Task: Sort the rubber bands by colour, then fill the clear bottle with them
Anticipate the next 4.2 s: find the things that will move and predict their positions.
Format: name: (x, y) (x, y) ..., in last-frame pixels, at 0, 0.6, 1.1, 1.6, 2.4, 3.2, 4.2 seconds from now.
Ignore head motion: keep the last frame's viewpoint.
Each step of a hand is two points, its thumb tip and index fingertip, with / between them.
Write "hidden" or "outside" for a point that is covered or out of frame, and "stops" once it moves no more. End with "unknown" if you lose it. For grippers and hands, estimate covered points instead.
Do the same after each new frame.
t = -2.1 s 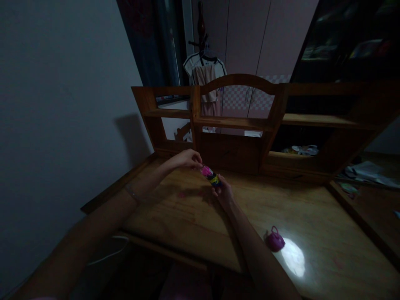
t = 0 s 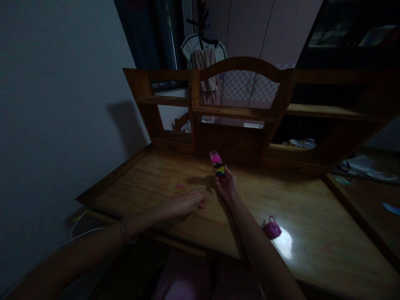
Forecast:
clear bottle with black and yellow label: (217, 165) (217, 165) (216, 166) (214, 166) (206, 171) (205, 170) (204, 176)
pink rubber band: (179, 186) (179, 186) (181, 184) (182, 184) (194, 162) (192, 160) hidden
left hand: (205, 206)/(204, 206) (178, 188)/(178, 188) (183, 185)/(182, 185) (182, 185)/(183, 188) (196, 161)/(197, 162) (196, 160)/(194, 159) (197, 171)/(195, 165)
right hand: (225, 167)/(221, 169) (224, 167)/(220, 170) (223, 167)/(220, 170) (222, 166)/(220, 171) (213, 171)/(210, 169) (213, 171)/(210, 168) (209, 172)/(206, 171)

